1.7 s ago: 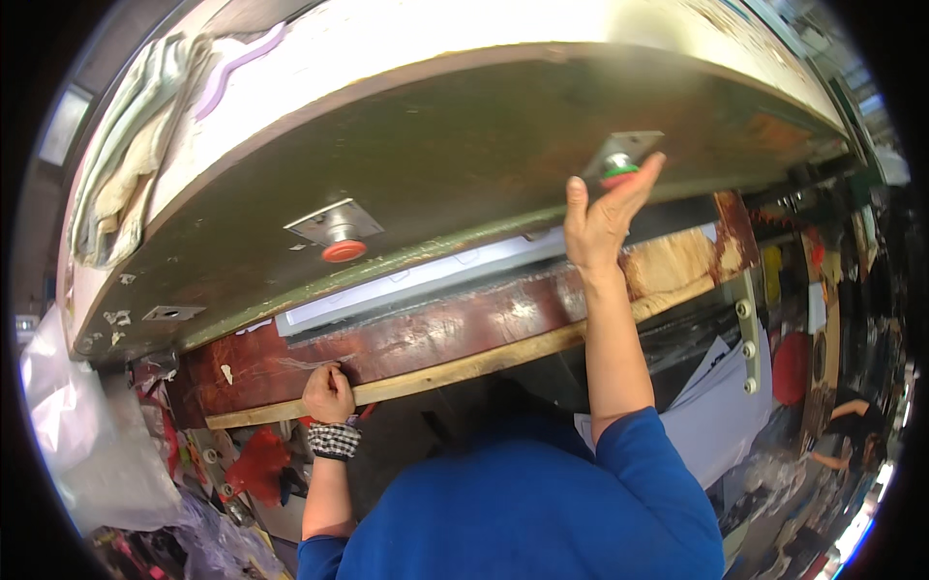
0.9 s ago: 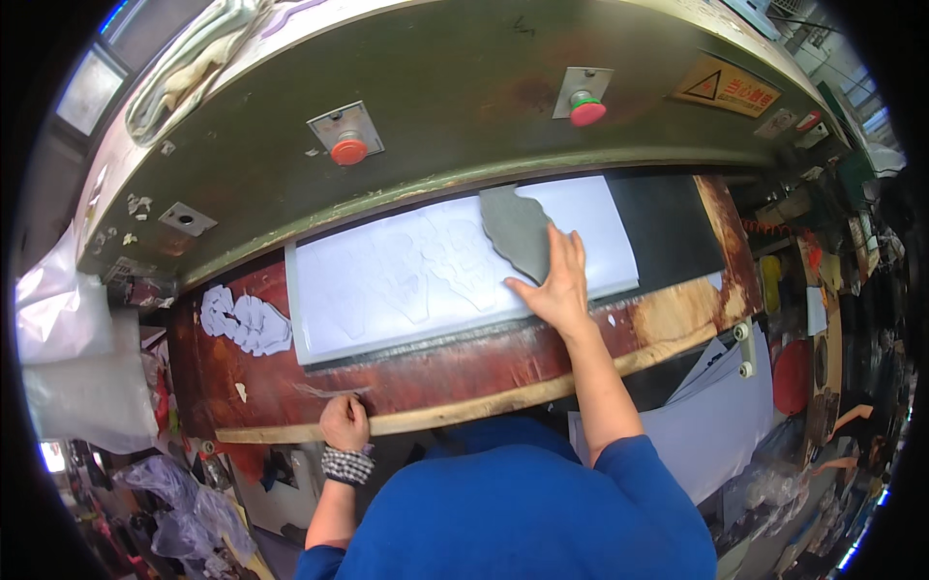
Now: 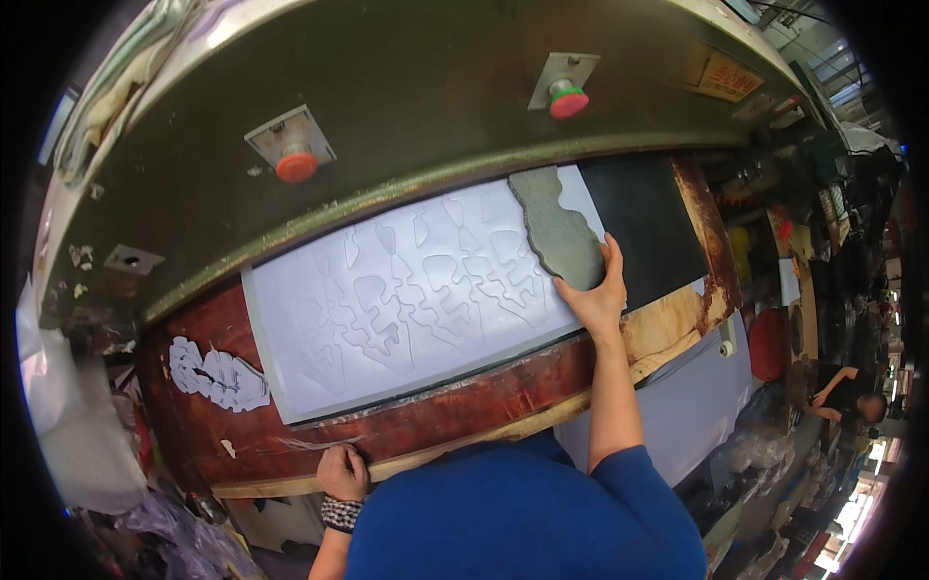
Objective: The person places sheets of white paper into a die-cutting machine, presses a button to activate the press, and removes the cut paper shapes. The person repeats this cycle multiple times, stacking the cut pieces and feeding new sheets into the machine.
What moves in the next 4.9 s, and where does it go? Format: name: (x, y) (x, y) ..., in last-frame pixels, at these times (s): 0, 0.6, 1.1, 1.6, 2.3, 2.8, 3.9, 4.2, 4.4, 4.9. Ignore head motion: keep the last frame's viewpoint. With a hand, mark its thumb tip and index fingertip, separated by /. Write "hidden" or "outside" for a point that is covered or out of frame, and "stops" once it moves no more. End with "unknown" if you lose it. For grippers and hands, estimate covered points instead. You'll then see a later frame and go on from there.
grey sole-shaped cutting die: (557, 229) (532, 200) (508, 173) (508, 173) (519, 239) (619, 264) (646, 290) stops
large white paper sheet: (421, 290) (421, 290) (421, 290) (421, 290) (421, 290) (421, 290) (443, 297) (449, 280) (449, 282) (437, 298)
red-brown wooden sliding table: (443, 319) (427, 286) (436, 256) (462, 257) (501, 270) (447, 289) stops
left hand: (350, 451)/(351, 453) (286, 335)/(287, 336) (282, 326)/(285, 327) (276, 351)/(268, 344) (270, 398)/(261, 392) (264, 385)/(254, 381) (574, 381)/(590, 355) (565, 370)/(573, 337) (561, 368)/(567, 336) (549, 297)/(547, 292)
right hand: (561, 280)/(609, 237) (484, 116)/(573, 95) (476, 280)/(480, 281) (512, 287)/(530, 270) (565, 313)/(588, 277) (619, 334)/(653, 314) (592, 351)/(572, 347) (585, 343)/(566, 343) (583, 342)/(561, 345) (600, 350)/(581, 347)

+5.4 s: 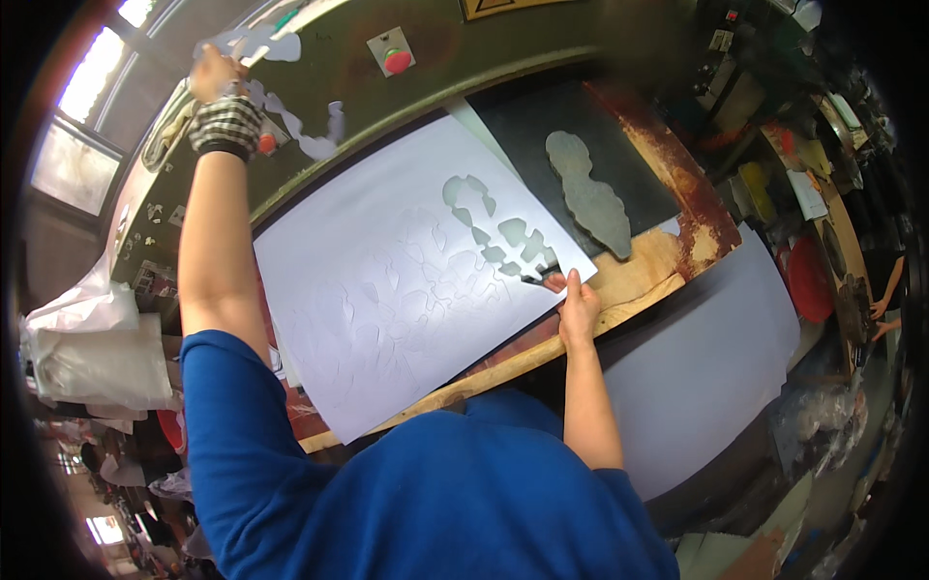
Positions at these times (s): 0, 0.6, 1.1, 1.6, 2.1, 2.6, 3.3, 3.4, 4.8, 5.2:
bunch of white cut paper shapes: (276, 84) (433, 266) (443, 256) (223, 102) (393, 266) (364, 265) (235, 175) (231, 176) (185, 231) (185, 264)
left hand: (214, 48)/(232, 61) (487, 328)/(491, 285) (479, 260)/(479, 259) (156, 81)/(178, 92) (371, 248)/(382, 267) (365, 228)/(368, 218) (187, 165)/(205, 170) (167, 160)/(185, 164) (130, 223)/(144, 237) (191, 286)/(194, 285)
right hand: (572, 271)/(554, 277) (520, 302)/(502, 297) (513, 287)/(508, 302) (517, 307)/(512, 304) (475, 332)/(469, 332) (478, 336)/(472, 329) (490, 330)/(473, 336) (490, 331)/(473, 336) (451, 359)/(443, 357) (419, 385)/(409, 374)

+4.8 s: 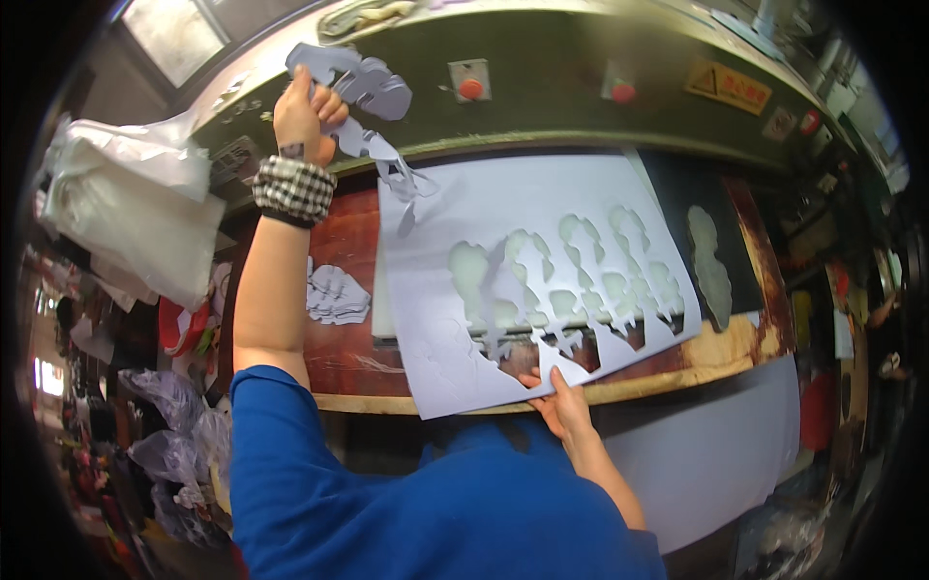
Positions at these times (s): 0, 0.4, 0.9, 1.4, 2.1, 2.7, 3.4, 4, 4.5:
bunch of white cut paper shapes: (363, 113) (365, 141) (428, 321) (352, 201) (314, 180) (316, 256) (297, 286) (324, 284) (329, 288)
left hand: (300, 65)/(310, 90) (352, 170)/(354, 173) (456, 390)/(469, 353) (285, 153)/(317, 168) (103, 78)/(124, 97) (91, 240)/(202, 210) (113, 225)/(176, 229) (238, 224)/(257, 254) (229, 228)/(243, 248)
right hand: (554, 367)/(541, 363) (527, 381)/(512, 368) (490, 385)/(475, 364) (502, 380)/(494, 381) (496, 297)/(474, 291) (453, 326)/(460, 287) (460, 353)/(440, 360) (430, 322)/(398, 330) (413, 337)/(415, 271)

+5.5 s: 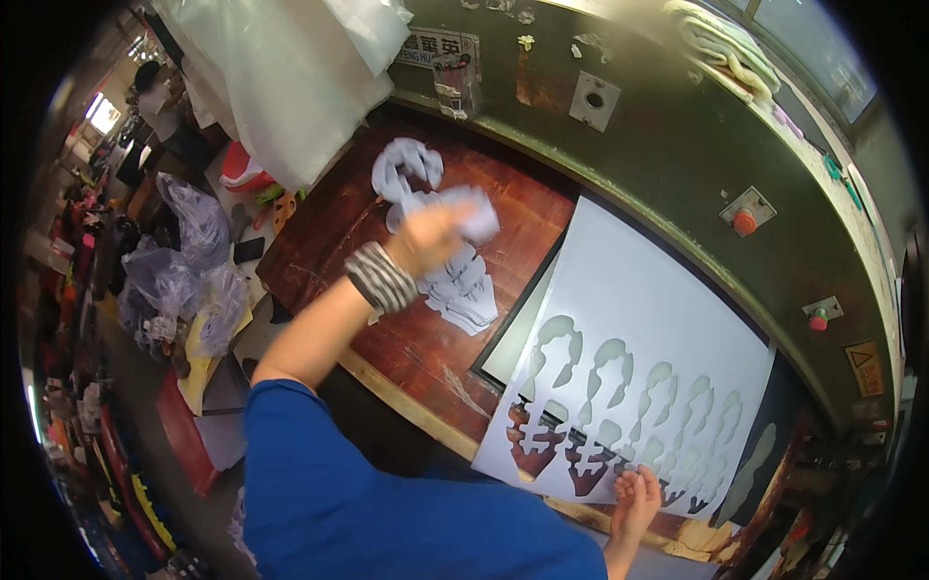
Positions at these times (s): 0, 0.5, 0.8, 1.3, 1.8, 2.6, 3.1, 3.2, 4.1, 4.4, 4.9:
grey sole-shaped cutting die: (748, 473) (748, 473) (748, 473) (748, 473) (748, 473) (615, 330) (578, 320) (578, 320) (578, 320) (578, 320) (578, 312)
large white paper sheet: (631, 362) (631, 362) (632, 369) (620, 394) (621, 391) (639, 375) (637, 394) (637, 394) (660, 365) (647, 382) (633, 407)
red-brown wooden sliding table: (559, 345) (559, 345) (559, 345) (559, 345) (559, 345) (559, 345) (560, 368) (561, 375) (575, 364) (574, 375) (556, 381)
bunch of white cut paper shapes: (433, 196) (440, 253) stops
left hand: (453, 228)/(474, 206) (467, 330)/(481, 301) (507, 397)/(503, 370) (466, 434)/(466, 429) (533, 329)/(515, 315) (542, 340)/(536, 328) (536, 324)/(538, 309) (532, 318)/(530, 302) (541, 302)/(527, 310) (519, 346)/(504, 351) (487, 428)/(475, 424)
right hand: (640, 477)/(641, 466) (685, 495)/(696, 490) (706, 496)/(722, 498) (660, 569)/(659, 572) (718, 492)/(747, 486) (603, 391)/(639, 373) (625, 353)/(674, 330) (744, 348)/(776, 348) (767, 448)/(767, 445) (770, 475)/(779, 462) (552, 379)/(602, 326)

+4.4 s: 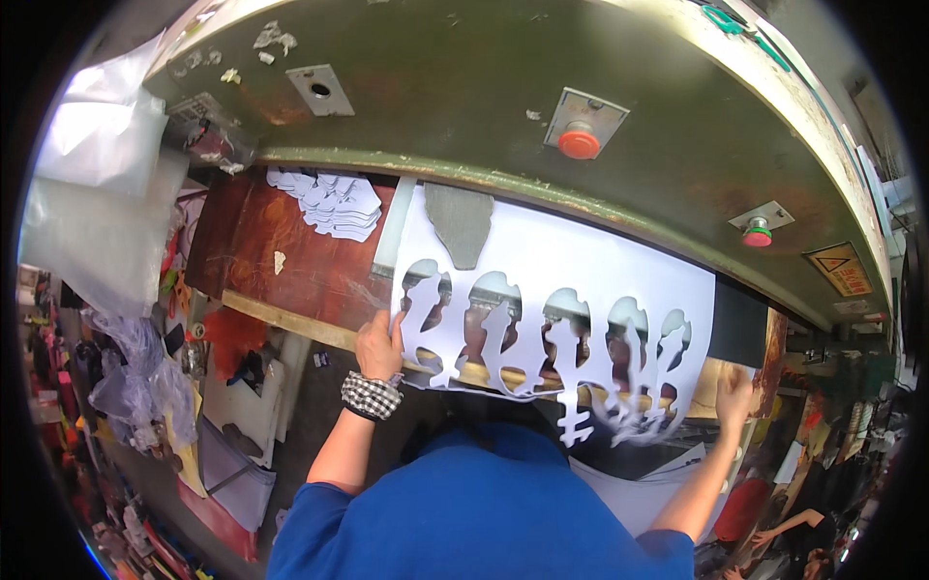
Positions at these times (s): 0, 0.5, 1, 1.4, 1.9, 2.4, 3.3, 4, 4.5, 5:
grey sole-shaped cutting die: (459, 220) (435, 269) (506, 285) (530, 237) (530, 237) (530, 237) (580, 297) (583, 254) (584, 230) (554, 265)
large white paper sheet: (559, 297) (549, 329) (545, 333) (553, 306) (553, 290) (544, 303) (538, 331) (526, 289) (543, 284) (526, 319)
red-brown wooden sliding table: (501, 297) (487, 307) (482, 311) (493, 312) (497, 301) (492, 296) (485, 320) (498, 304) (509, 287) (493, 313)
left hand: (401, 315)/(391, 322) (401, 399)/(391, 397) (403, 402)/(395, 399) (408, 326)/(399, 326) (399, 261)/(393, 268) (386, 304)/(381, 310) (398, 405)/(384, 391) (408, 257)/(394, 245) (391, 245)/(380, 251) (386, 354)/(374, 341)
right hand: (730, 369)/(737, 354) (434, 341)/(459, 278) (508, 356)/(544, 303) (767, 240)/(798, 261) (707, 299)/(729, 307) (693, 337)/(719, 333) (562, 370)/(609, 323) (731, 225)/(779, 253) (690, 309)/(691, 314) (543, 325)/(587, 280)

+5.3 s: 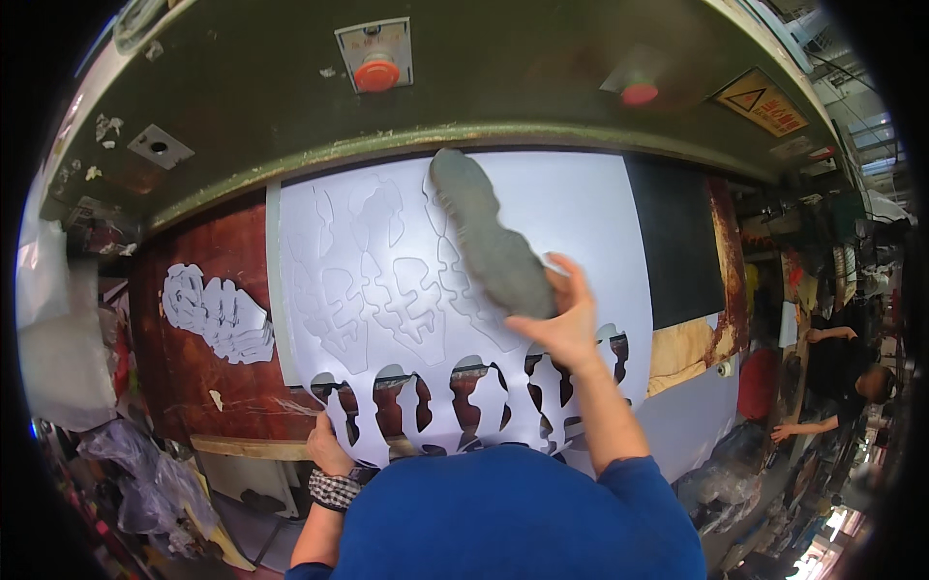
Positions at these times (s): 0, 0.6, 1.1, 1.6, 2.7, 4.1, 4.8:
grey sole-shaped cutting die: (491, 236) (539, 219) (531, 186) (521, 151) (558, 206) hidden (584, 306)
large white paper sheet: (462, 297) (465, 285) (447, 238) (461, 214) (460, 267) (473, 331) (465, 345)
red-brown wooden sliding table: (443, 304) (451, 289) (468, 229) (547, 218) (492, 267) (517, 337) (570, 376)
left hand: (342, 420)/(334, 408) (335, 388)/(325, 379) (306, 272)/(290, 262) (274, 259)/(269, 260) (284, 356)/(290, 380) (297, 352)/(294, 347) (302, 435)/(294, 425)
right hand: (511, 320)/(545, 254) (545, 267)/(589, 210) (579, 102)/(662, 104) (596, 193)/(604, 200) (584, 272)/(605, 228) (617, 294)/(629, 289) (589, 371)/(626, 350)

